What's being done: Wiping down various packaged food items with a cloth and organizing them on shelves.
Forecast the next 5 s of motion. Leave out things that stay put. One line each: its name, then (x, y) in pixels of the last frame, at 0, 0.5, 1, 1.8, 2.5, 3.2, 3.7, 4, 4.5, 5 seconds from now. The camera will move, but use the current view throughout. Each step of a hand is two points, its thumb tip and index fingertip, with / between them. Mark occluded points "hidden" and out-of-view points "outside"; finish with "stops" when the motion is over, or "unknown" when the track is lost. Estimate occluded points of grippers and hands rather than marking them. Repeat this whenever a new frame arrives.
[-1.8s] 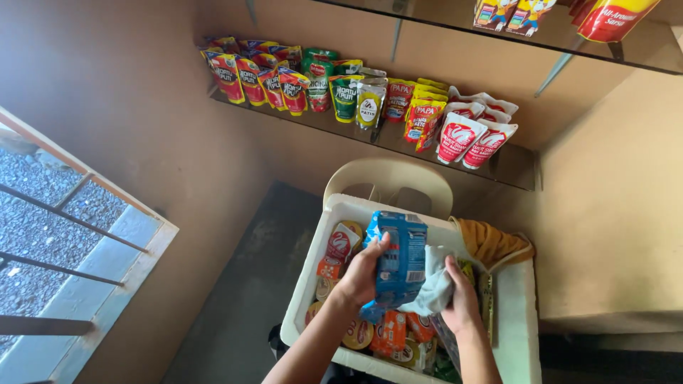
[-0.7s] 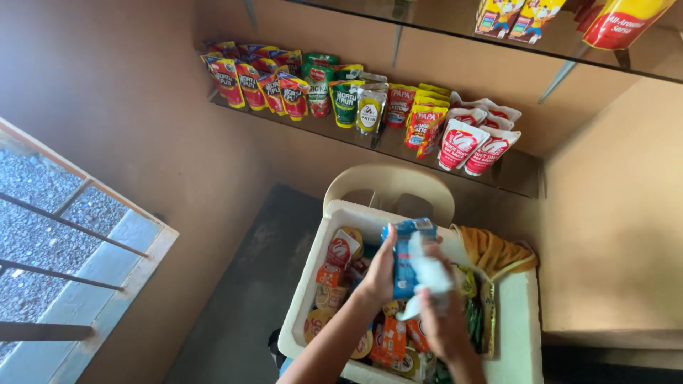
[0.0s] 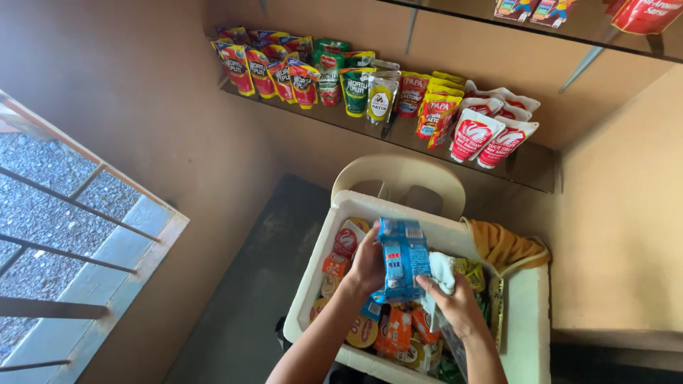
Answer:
strip of blue milk sachets: (402, 261) (400, 255) (405, 278) (399, 279) (409, 265) (404, 276) (401, 253) (415, 271) (406, 262) (373, 329)
pale blue-grey cloth: (440, 279) (453, 309) (437, 249) (443, 320) (451, 244) (434, 312) (427, 260) (447, 247) (426, 289) (423, 250)
left hand: (382, 226)/(411, 234) (393, 226)/(424, 222) (398, 234)/(432, 241) (390, 224)/(419, 229) (412, 241)/(427, 245) (396, 225)/(416, 236) (398, 223)/(421, 223) (410, 250)/(424, 240) (393, 231)/(412, 231) (399, 242)/(395, 214)
right hand: (421, 281)/(420, 271) (455, 303)/(449, 282) (429, 259)/(446, 232) (429, 311)/(425, 303) (458, 253)/(451, 243) (413, 311)/(418, 303) (419, 278)/(437, 241) (457, 242)/(440, 241) (427, 287)/(424, 275) (401, 278)/(401, 235)

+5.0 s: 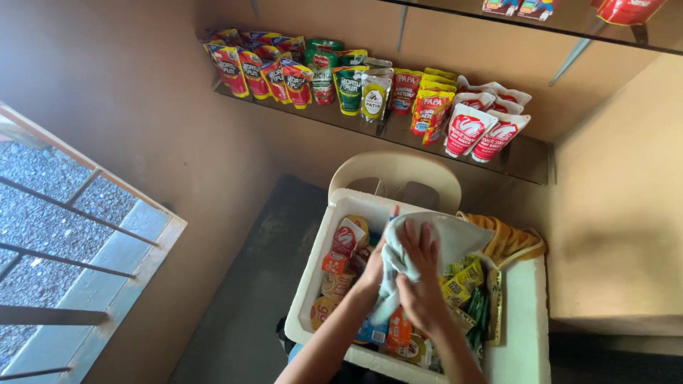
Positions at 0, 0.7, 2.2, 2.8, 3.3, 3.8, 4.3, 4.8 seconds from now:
strip of blue milk sachets: (374, 325) (440, 242) (440, 250) (437, 247) (425, 222) (428, 251) (416, 207) (407, 185)
left hand: (398, 238)/(393, 210) (416, 232)/(435, 208) (440, 222)/(417, 187) (449, 237)/(423, 198) (429, 208)/(415, 183) (431, 245)/(429, 207) (416, 198)/(410, 170) (377, 164)/(383, 145)
right hand: (400, 273)/(400, 230) (424, 255)/(426, 239) (467, 229)/(460, 215) (473, 228)/(464, 210) (436, 253)/(436, 243) (459, 228)/(454, 213) (394, 271)/(419, 233) (447, 254)/(438, 243)

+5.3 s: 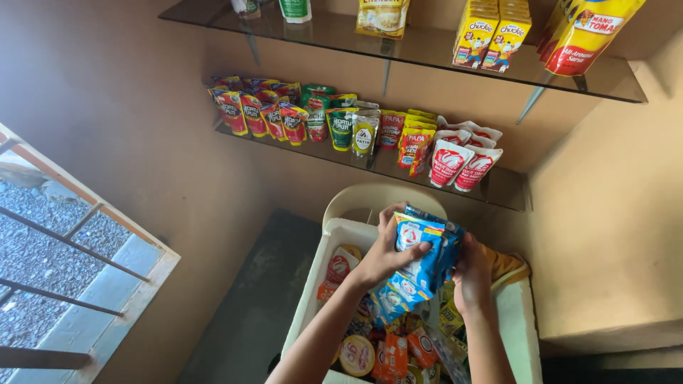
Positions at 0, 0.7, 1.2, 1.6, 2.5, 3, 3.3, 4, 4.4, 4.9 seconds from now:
strip of blue milk sachets: (425, 254) (404, 235) (401, 247) (409, 246) (371, 256) (354, 251) (400, 255) (509, 201) (516, 184) (509, 174)
left hand: (426, 246)/(414, 215) (397, 223)/(400, 202) (361, 213)/(391, 215) (368, 217)/(397, 218) (338, 238)/(360, 237) (331, 227)/(357, 236) (379, 232)/(405, 248) (478, 187)/(466, 178) (490, 193)/(477, 163) (464, 193)/(478, 168)
right hand: (472, 240)/(460, 241) (445, 251)/(446, 222) (433, 259)/(441, 246) (437, 263)/(438, 244) (418, 255)/(414, 251) (393, 256)/(397, 245) (430, 273)/(429, 272) (519, 213)/(538, 214) (512, 203)/(543, 198) (504, 196)/(532, 186)

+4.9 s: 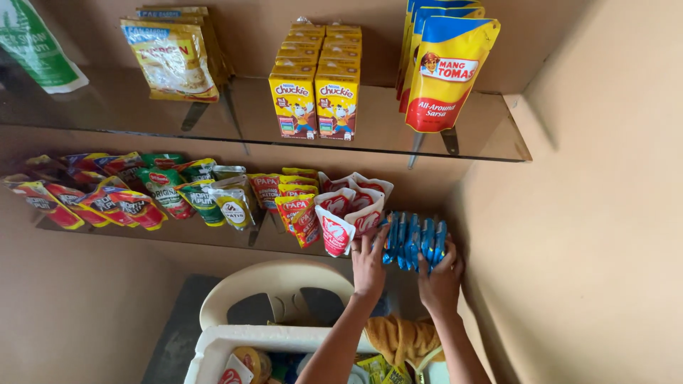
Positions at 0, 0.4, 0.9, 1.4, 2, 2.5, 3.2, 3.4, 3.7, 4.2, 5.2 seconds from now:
strip of blue milk sachets: (414, 241) (417, 233) (419, 225) (419, 225) (419, 225) (422, 220) (431, 223) (427, 217) (424, 223) stops
left hand: (377, 254)/(386, 224) (394, 265)/(378, 232) (396, 262)/(376, 230) (382, 280)/(393, 257) (370, 275)/(373, 247) (386, 268)/(385, 241) (406, 254)/(394, 226) (407, 252)/(389, 224) (406, 255)/(388, 227) (393, 297)/(396, 268) outside
right hand: (420, 255)/(448, 237) (426, 249)/(453, 237) (415, 270)/(427, 240) (406, 194)/(403, 173) (403, 192)/(401, 175) (396, 237)/(389, 220) (395, 224)/(398, 199) (412, 217)/(411, 196) (433, 267)/(440, 243) (400, 291)/(398, 265) outside

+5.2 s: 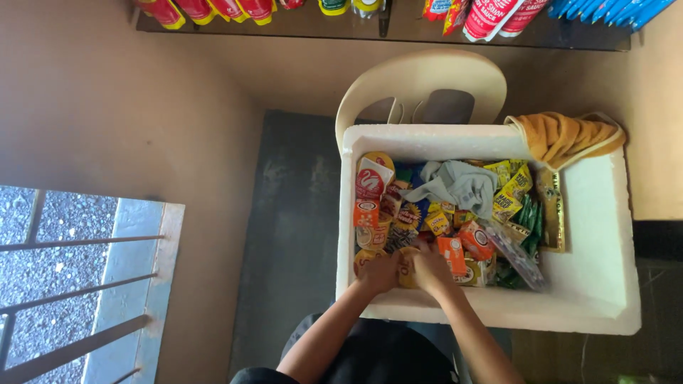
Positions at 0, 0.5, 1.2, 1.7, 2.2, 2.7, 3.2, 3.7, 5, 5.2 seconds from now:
pale blue-grey cloth: (457, 186) (457, 186) (457, 186) (467, 187) (417, 202) (335, 209) (337, 211) (382, 232) (336, 245) (343, 261)
small orange box: (367, 212) (364, 220) (397, 242) (355, 222) (341, 221) (341, 226) (342, 230) (333, 220) (354, 214) (349, 222)
left hand: (397, 274)/(396, 261) (398, 271)/(394, 255) (381, 220)/(401, 230) (333, 204)/(358, 198) (322, 199)/(351, 202) (330, 211)/(352, 209) (332, 202)/(356, 205) (317, 201)/(349, 200) (349, 218)/(356, 205) (345, 217)/(352, 204)
right hand: (421, 275)/(405, 264) (377, 234)/(365, 210) (414, 255)/(417, 234) (444, 214)/(450, 190) (429, 209)/(444, 193) (333, 235)/(342, 205) (348, 251)/(337, 205) (439, 228)/(407, 203) (353, 259)/(342, 226) (355, 264)/(351, 245)

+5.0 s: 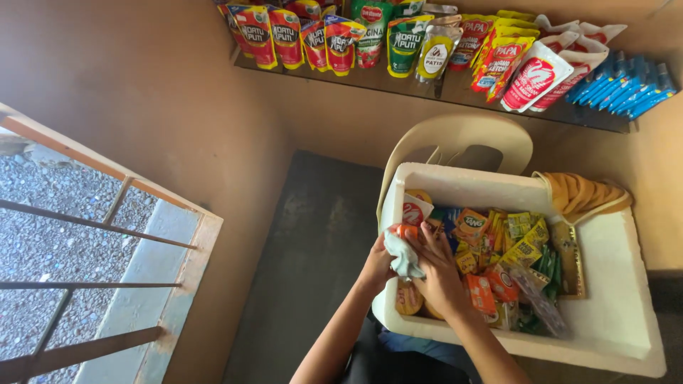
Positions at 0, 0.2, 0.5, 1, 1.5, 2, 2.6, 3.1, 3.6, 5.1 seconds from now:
pale blue-grey cloth: (403, 254) (408, 269) (426, 257) (410, 258) (444, 270) (403, 233) (434, 250) (387, 251) (435, 241) (412, 248)
small orange box: (407, 233) (405, 239) (404, 247) (405, 231) (395, 244) (390, 249) (385, 238) (380, 227) (400, 239) (400, 237)
left hand: (397, 238)/(402, 228) (395, 236)/(400, 225) (394, 234)/(401, 224) (394, 233)/(400, 223) (393, 227)/(394, 223) (379, 225)/(395, 227) (371, 223)/(380, 207) (361, 223)/(394, 217) (409, 258)/(397, 221) (404, 256)/(387, 225)
right hand: (410, 272)/(405, 238) (411, 277)/(411, 258) (418, 255)/(423, 244) (407, 267)/(406, 261) (461, 257)/(463, 250) (398, 239)/(395, 232) (449, 220)/(444, 210) (394, 259)/(379, 243) (434, 228)/(437, 207) (400, 256)/(400, 247)

